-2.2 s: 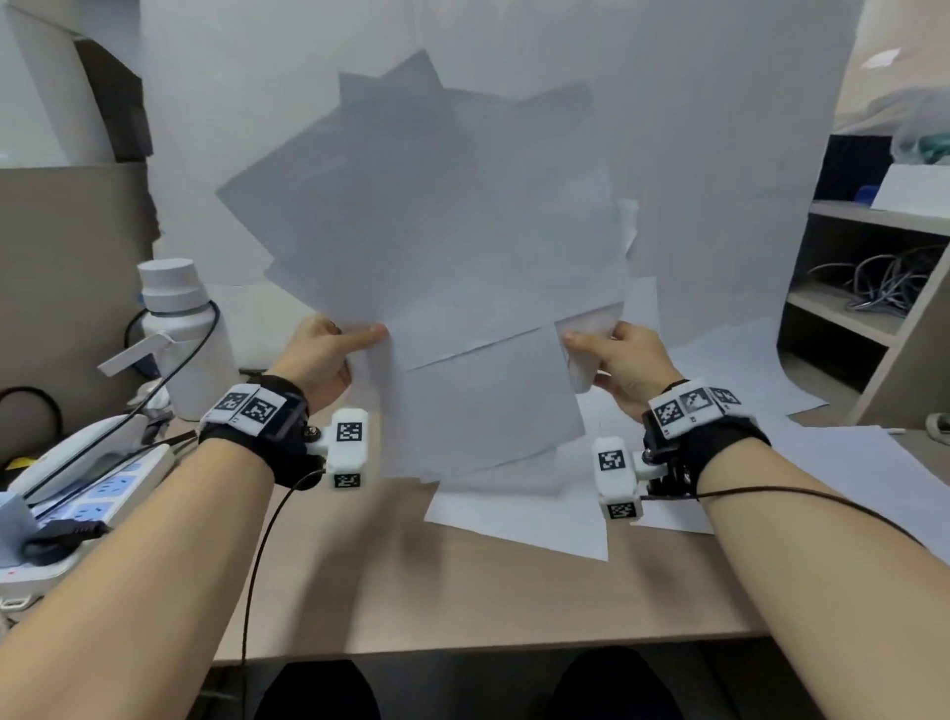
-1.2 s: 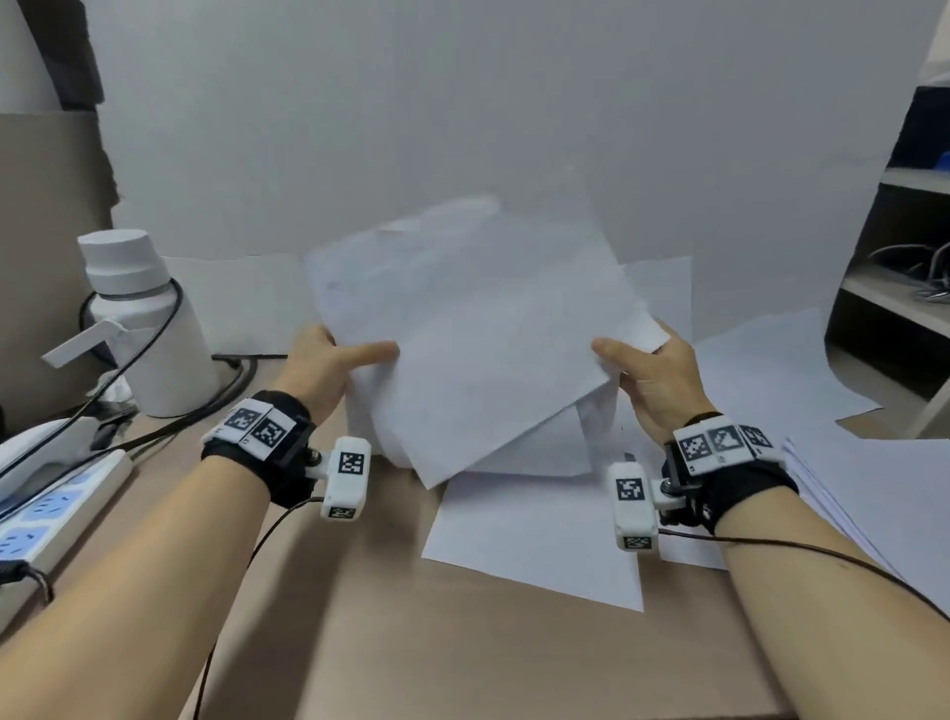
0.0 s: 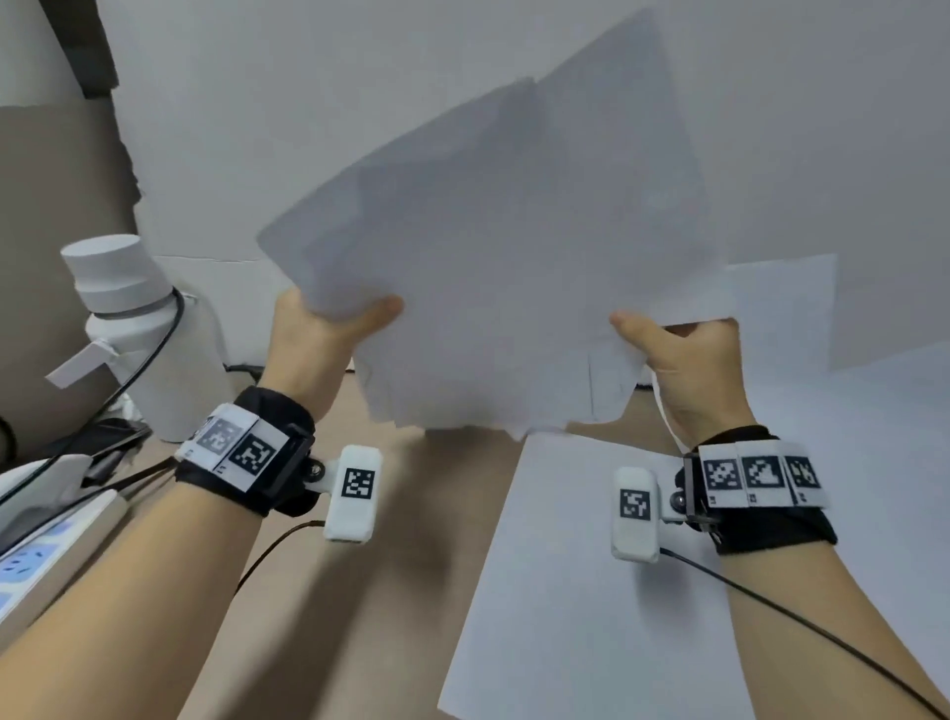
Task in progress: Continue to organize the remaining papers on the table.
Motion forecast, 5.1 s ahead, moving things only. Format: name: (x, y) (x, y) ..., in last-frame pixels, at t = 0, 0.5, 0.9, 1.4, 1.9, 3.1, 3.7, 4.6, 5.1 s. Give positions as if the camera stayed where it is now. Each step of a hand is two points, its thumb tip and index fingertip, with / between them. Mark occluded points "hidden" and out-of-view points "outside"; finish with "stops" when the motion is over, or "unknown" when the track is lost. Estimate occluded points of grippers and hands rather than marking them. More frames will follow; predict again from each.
stack of white paper sheets: (505, 260) (527, 338) (507, 299) (502, 294) (490, 355) (508, 469) (502, 459) (497, 431) (525, 449)
left hand: (394, 306)/(382, 276) (432, 326)/(427, 300) (433, 313)/(431, 291) (431, 315)/(428, 289) (386, 307)/(394, 310) (427, 476)/(437, 448) (427, 464)/(439, 431) (413, 469)/(425, 447) (400, 452)/(415, 436)
right hand: (615, 311)/(638, 325) (657, 326)/(680, 298) (688, 293)/(753, 252) (618, 372)/(693, 338) (606, 365)/(610, 365) (637, 460)/(656, 474) (551, 388)/(585, 394) (553, 324)/(552, 316) (676, 409)/(689, 416)

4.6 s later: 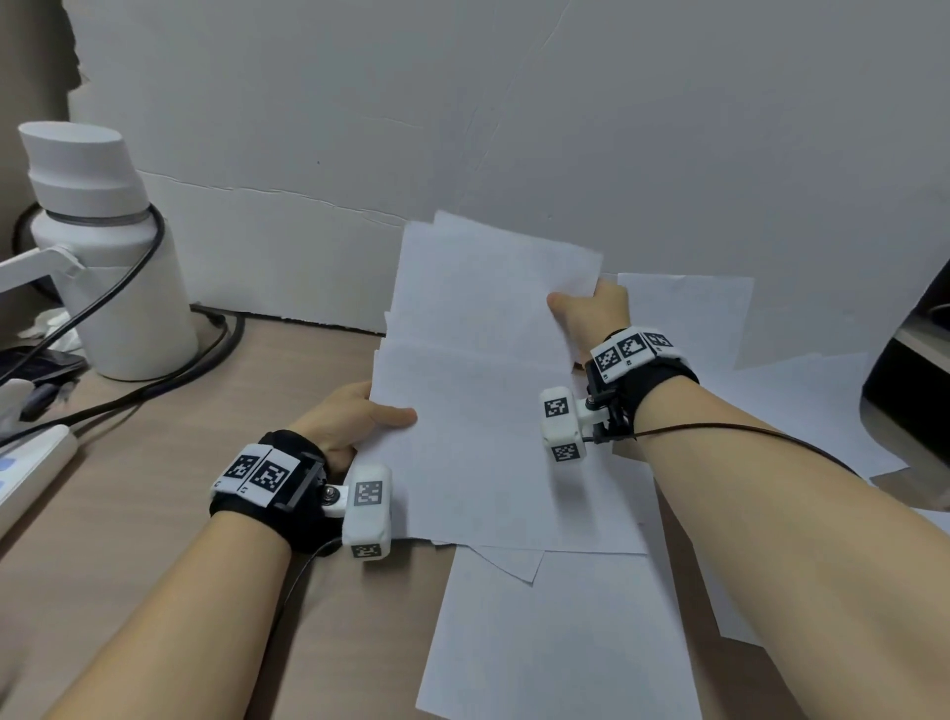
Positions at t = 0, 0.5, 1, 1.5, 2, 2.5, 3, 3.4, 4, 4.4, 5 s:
stack of white paper sheets: (493, 393) (515, 412) (502, 425) (502, 455) (466, 432) (461, 407) (470, 365) (472, 394) (472, 402) (486, 416) (488, 441)
thin bundle of white sheets: hidden hidden hidden hidden hidden hidden (592, 276) (660, 208) (715, 216) (580, 322) hidden
left hand: (412, 423)/(419, 404) (399, 407)/(409, 394) (417, 391)/(423, 404) (427, 404)/(445, 408) (400, 422)/(412, 394) (384, 403)/(393, 372) (410, 383)/(417, 388) (408, 413)/(415, 393) (418, 422)/(418, 414) (443, 406)/(451, 408) (448, 435)/(445, 429)
right hand: (551, 303)/(553, 295) (639, 387)/(651, 393) (620, 455)/(632, 443) (586, 384)/(580, 367) (585, 362)/(599, 375) (577, 388)/(572, 385) (614, 309)/(618, 332) (738, 258)/(723, 263) (763, 326)/(765, 302) (632, 401)/(634, 383) (549, 486)/(567, 523)

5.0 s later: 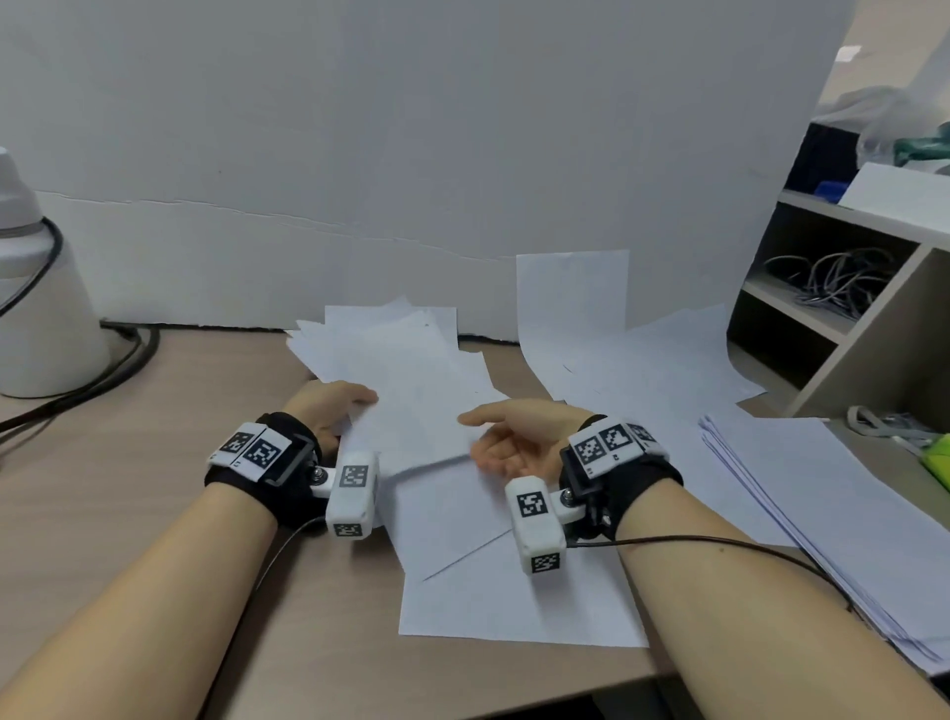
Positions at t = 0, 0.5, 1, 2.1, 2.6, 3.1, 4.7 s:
stack of white paper sheets: (413, 408) (416, 370) (422, 347) (445, 243) (439, 260) (437, 240) (499, 487)
left hand: (374, 407)/(372, 404) (363, 374)/(358, 351) (366, 333)/(365, 326) (403, 252)/(388, 227) (406, 265)/(385, 235) (384, 261)/(386, 250) (452, 453)/(443, 452)
right hand: (463, 429)/(481, 456) (510, 351)/(522, 370) (471, 309)/(480, 290) (490, 242)/(516, 233) (481, 257)/(505, 246) (496, 275)/(510, 258) (581, 483)/(589, 415)

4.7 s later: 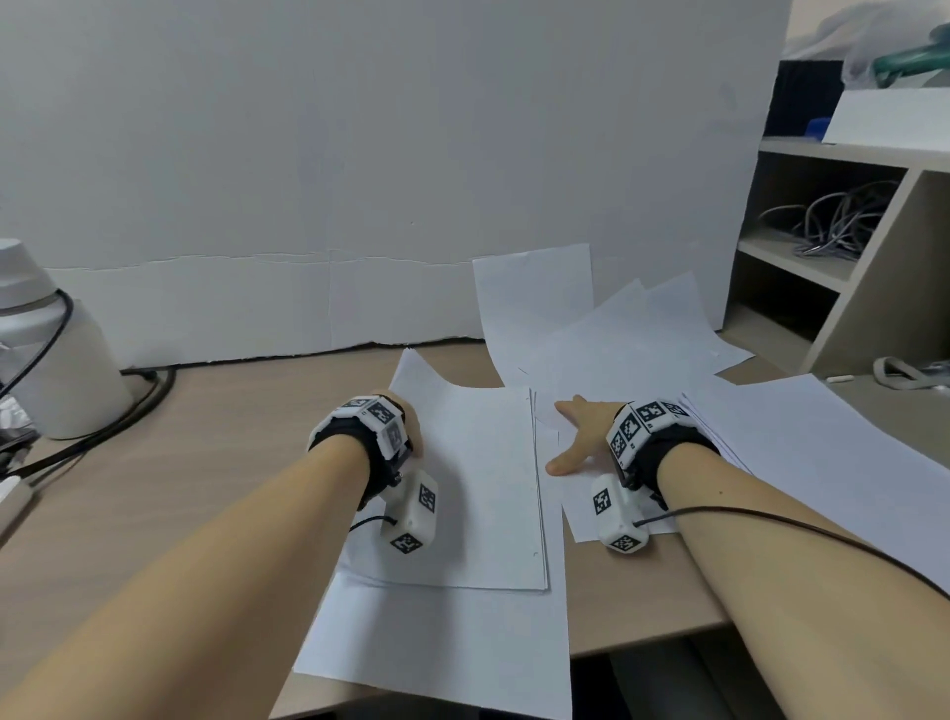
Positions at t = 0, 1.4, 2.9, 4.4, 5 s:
stack of white paper sheets: (463, 478) (380, 425) (366, 412) (351, 412) (409, 432)
single white paper sheet: (445, 631) (419, 534) (449, 488) (469, 500) (458, 535)
loose bunch of white sheets: (579, 338) (579, 338) (559, 315) (508, 321) (484, 394)
left hand: (416, 450)/(406, 450) (313, 416)/(311, 407) (315, 419)/(305, 420) (335, 426)/(345, 423) (352, 432)/(345, 437)
right hand: (549, 468)/(564, 400) (505, 410)/(543, 399) (518, 365)/(516, 361) (554, 349)/(570, 355) (544, 401)/(550, 392)

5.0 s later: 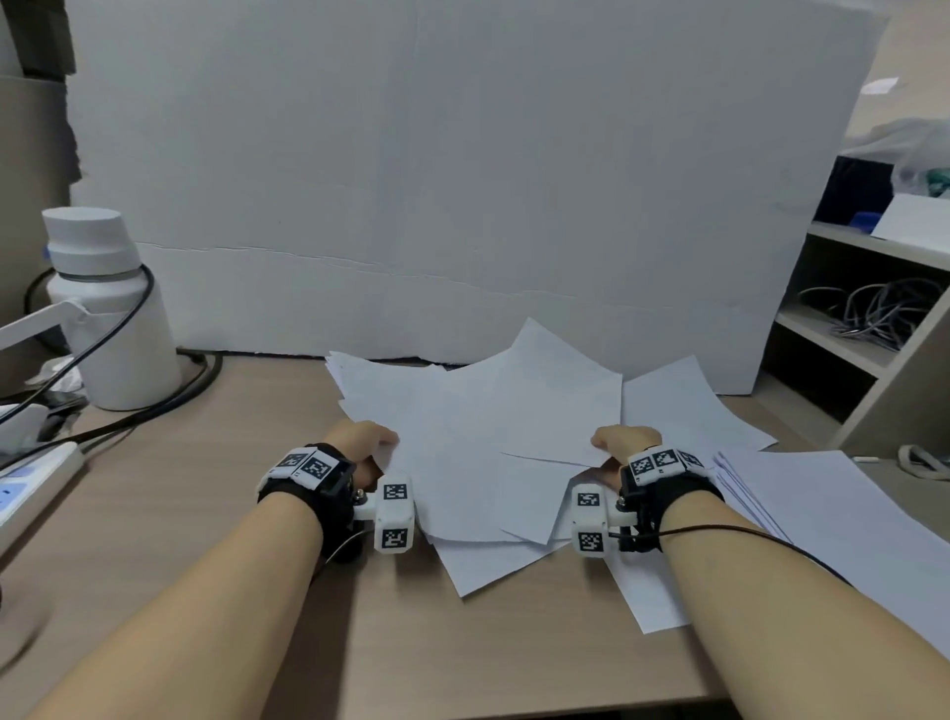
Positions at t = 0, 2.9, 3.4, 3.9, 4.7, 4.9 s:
stack of white paper sheets: (453, 453) hidden hidden (434, 474) (444, 501) (455, 509)
single white paper sheet: (653, 579) (653, 579) (671, 528) (688, 480) (427, 441) (427, 430)

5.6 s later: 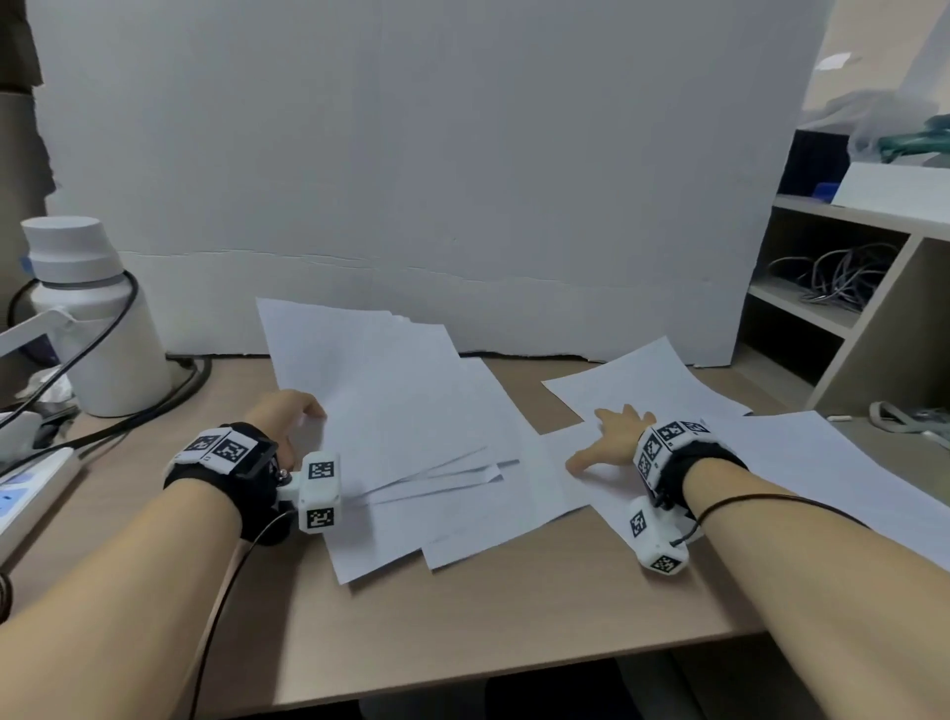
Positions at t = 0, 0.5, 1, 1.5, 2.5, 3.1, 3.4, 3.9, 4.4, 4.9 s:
stack of white paper sheets: (408, 430) (411, 447) (412, 455) (459, 470) (462, 454) (466, 412) (449, 392) (426, 440) (426, 405) (446, 253)
white paper sheets: (646, 393) (635, 409) (638, 412) (496, 319) hidden hidden hidden hidden hidden hidden
left hand: (326, 422)/(310, 420) (331, 434)/(322, 438) (326, 441)/(317, 443) (382, 421)/(390, 433) (406, 460)/(405, 460) (402, 414)/(404, 392) (400, 388)/(399, 365) (374, 401)/(343, 423) (377, 376)/(371, 341) (409, 278)/(393, 254)
right hand: (563, 467)/(598, 412) (557, 469)/(589, 442) (612, 403)/(613, 409) (492, 355)/(471, 342) (536, 469)/(563, 456) (535, 394)/(556, 405) (498, 353)/(505, 348) (487, 387)/(485, 389) (480, 356)/(474, 345) (500, 287)/(501, 269)

